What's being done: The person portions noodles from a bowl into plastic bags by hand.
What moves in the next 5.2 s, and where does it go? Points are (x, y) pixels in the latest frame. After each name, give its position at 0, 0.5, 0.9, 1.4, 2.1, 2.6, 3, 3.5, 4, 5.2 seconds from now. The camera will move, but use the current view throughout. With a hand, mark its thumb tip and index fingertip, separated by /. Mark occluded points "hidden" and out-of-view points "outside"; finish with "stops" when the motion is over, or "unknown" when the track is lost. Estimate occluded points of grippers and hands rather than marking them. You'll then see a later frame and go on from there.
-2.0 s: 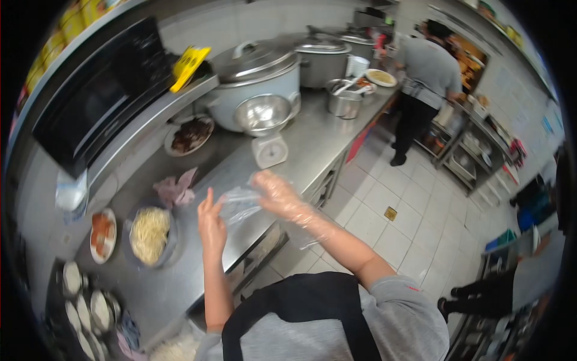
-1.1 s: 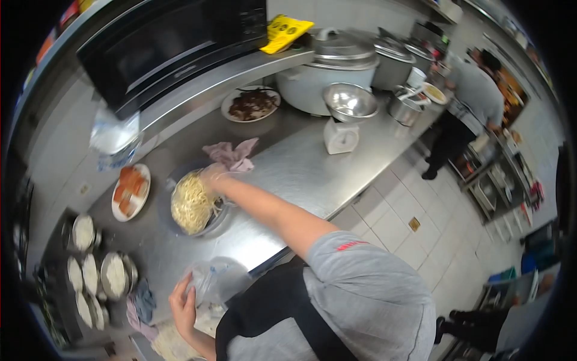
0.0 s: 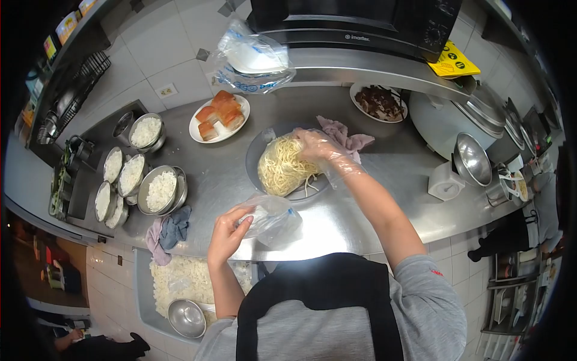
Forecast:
small clear zip bag: (272, 221) (259, 221) (271, 216) (262, 224) (248, 159) (246, 157) (239, 168) (266, 142) (221, 165) (327, 150)
large clear plastic bag with white label: (284, 166) (283, 166) (284, 165) (290, 159) (292, 172) (285, 176) (284, 175) (302, 170) (292, 166) (352, 175)
pile of yellow noodles: (287, 164) (286, 165) (288, 163) (293, 145) (297, 170) (290, 173) (293, 173) (310, 173) (298, 168) (353, 181)
left hand: (251, 216)/(252, 206) (234, 216)/(235, 207) (245, 211)/(247, 201) (228, 212)/(230, 202) (280, 169)/(270, 161) (265, 167)/(260, 166) (249, 176)/(246, 174) (265, 144)/(265, 150) (244, 170)/(229, 162) (334, 154)/(329, 158)
right hand: (301, 153)/(298, 136) (298, 154)/(293, 135) (304, 149)/(297, 133) (301, 114)/(297, 107) (302, 168)/(293, 150) (306, 157)/(302, 149) (305, 151)/(306, 140) (287, 168)/(291, 152) (314, 145)/(313, 143) (365, 168)/(368, 165)

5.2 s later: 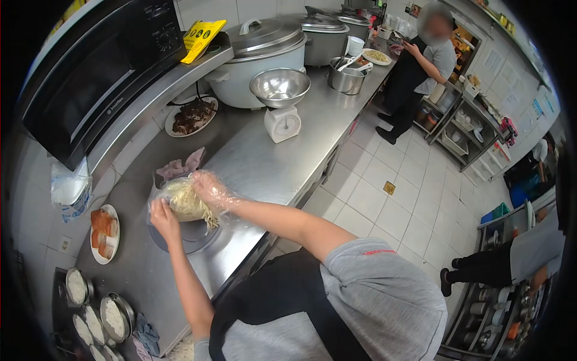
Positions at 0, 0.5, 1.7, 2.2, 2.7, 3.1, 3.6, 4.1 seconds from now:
small clear zip bag: (156, 199) (150, 180) (107, 192) (82, 266) (84, 309) (93, 277) (143, 261) (164, 252)
large clear plastic bag with white label: (179, 200) (184, 194) (143, 209) (117, 264) (115, 286) stops
pile of yellow noodles: (189, 201) (196, 202) (204, 232) (203, 237) (185, 216) (167, 206) (143, 206) (121, 217)
gray plastic bowl: (185, 221) (185, 221) (207, 240) (209, 236) (190, 208) (197, 210) stops
left hand: (162, 197)/(164, 202) (148, 191)/(151, 193) (105, 209)/(111, 211) (79, 277)/(80, 276) (89, 306)/(78, 307) (100, 278)/(86, 274) (149, 257)/(137, 252) (178, 240)/(163, 241)
right hand: (194, 182)/(196, 178) (200, 193)/(202, 175) (208, 212)/(200, 195) (214, 238)/(187, 235) (183, 192)/(172, 189) (148, 168)/(138, 165) (111, 132)/(102, 131) (62, 88)/(62, 90)

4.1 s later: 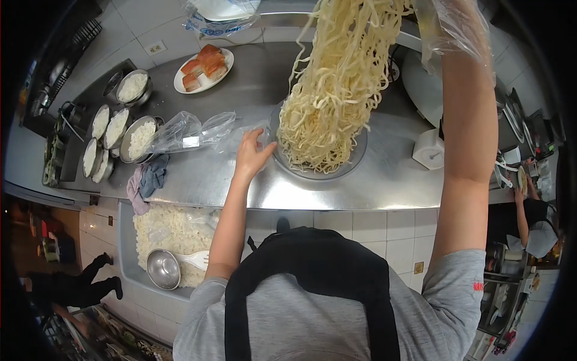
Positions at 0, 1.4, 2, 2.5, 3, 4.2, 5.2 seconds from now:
small clear zip bag: (251, 137) (205, 132) (256, 131) (236, 135) hidden (227, 128) (271, 100)
pile of yellow noodles: (329, 104) (318, 142) (307, 154) (313, 143) (309, 145) (316, 146) (316, 146)
handful of yellow noodles: hidden hidden hidden hidden (315, 109) (340, 24) (348, 31)
left hand: (275, 142)/(260, 128) (201, 141)/(199, 119) (228, 131)/(235, 112) (213, 148)/(221, 126) unknown

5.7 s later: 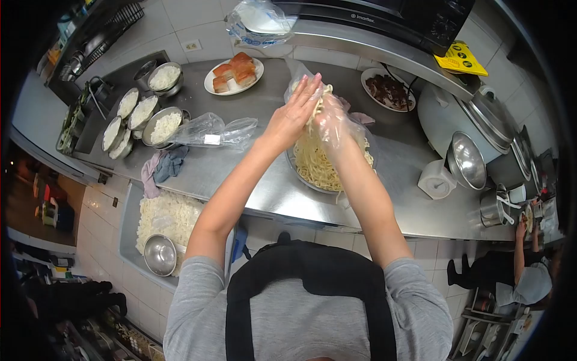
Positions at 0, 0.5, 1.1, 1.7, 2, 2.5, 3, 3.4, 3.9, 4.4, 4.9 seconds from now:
small clear zip bag: (302, 86) (273, 81) (313, 96) (310, 121) (312, 126) (292, 112) (277, 90) (275, 126) (296, 101) (293, 106) (267, 87)
handful of yellow noodles: (317, 117) (285, 98) (317, 102) (310, 129) (311, 135) (294, 123) (282, 101) (284, 126) (295, 111) (293, 113) (271, 91)
left hand: (305, 111)/(324, 84) (256, 105)/(265, 77) (310, 99)/(306, 92) (306, 99)/(301, 96) (318, 97)/(315, 92) (298, 72)/(301, 64) (273, 41)/(278, 39) (256, 93)/(266, 87) (308, 81)/(318, 54) (312, 78)/(314, 62) (270, 51)/(270, 34)
right hand: (322, 81)/(310, 74) (274, 72)/(271, 73) (317, 81)/(320, 73) (300, 100)/(304, 100) (298, 104)/(298, 104) (317, 86)/(321, 83) (305, 147)/(309, 136) (345, 91)/(346, 93) (297, 92)/(293, 86) (319, 90)/(321, 68) (347, 108)/(352, 106)

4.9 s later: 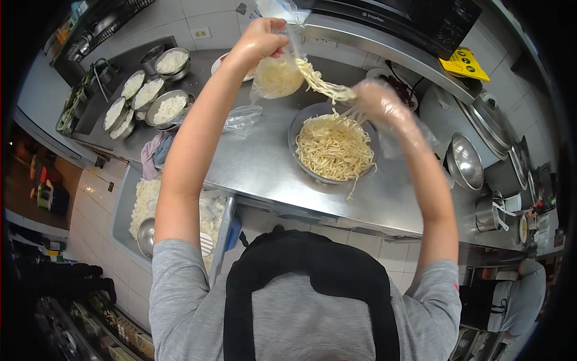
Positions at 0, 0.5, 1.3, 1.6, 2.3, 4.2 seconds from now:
small clear zip bag: (278, 72) (325, 94) (325, 96) (353, 109) (482, 187) (462, 114)
handful of yellow noodles: (281, 77) (325, 96) (324, 101) (349, 114) (478, 191) (462, 114)
left hand: (285, 37)/(285, 23) (320, 57)/(324, 50) (333, 68)/(335, 53) (365, 88)/(370, 72) (495, 152)/(501, 145) (461, 61)/(463, 51)
right hand: (353, 99)/(358, 99) (339, 10)/(325, 12) (346, 109)/(344, 103) (399, 77)/(393, 65) (520, 169)/(523, 162) (382, 171)/(388, 156)

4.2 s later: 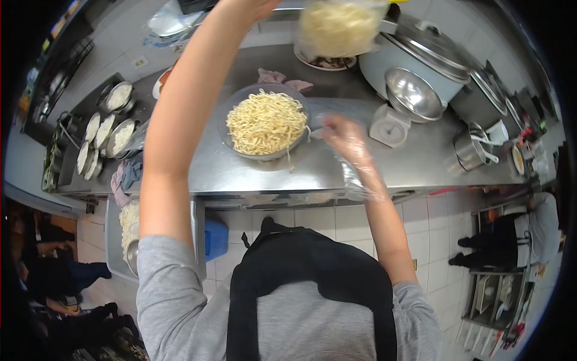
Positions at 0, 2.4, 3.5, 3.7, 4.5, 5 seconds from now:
small clear zip bag: (341, 27) (223, 97) (317, 60) (385, 47) (421, 94) (423, 98)
handful of yellow noodles: (341, 27) (222, 104) (314, 67) (382, 51) (419, 96) (422, 100)
left hand: outside (213, 75)/(227, 64) (306, 32)/(326, 22) outside (416, 77)/(426, 73) (412, 85)/(422, 78)
right hand: (308, 129)/(311, 113) outside (354, 24)/outside (497, 66)/(500, 52) (455, 180)/(454, 175) (456, 139)/(455, 135)

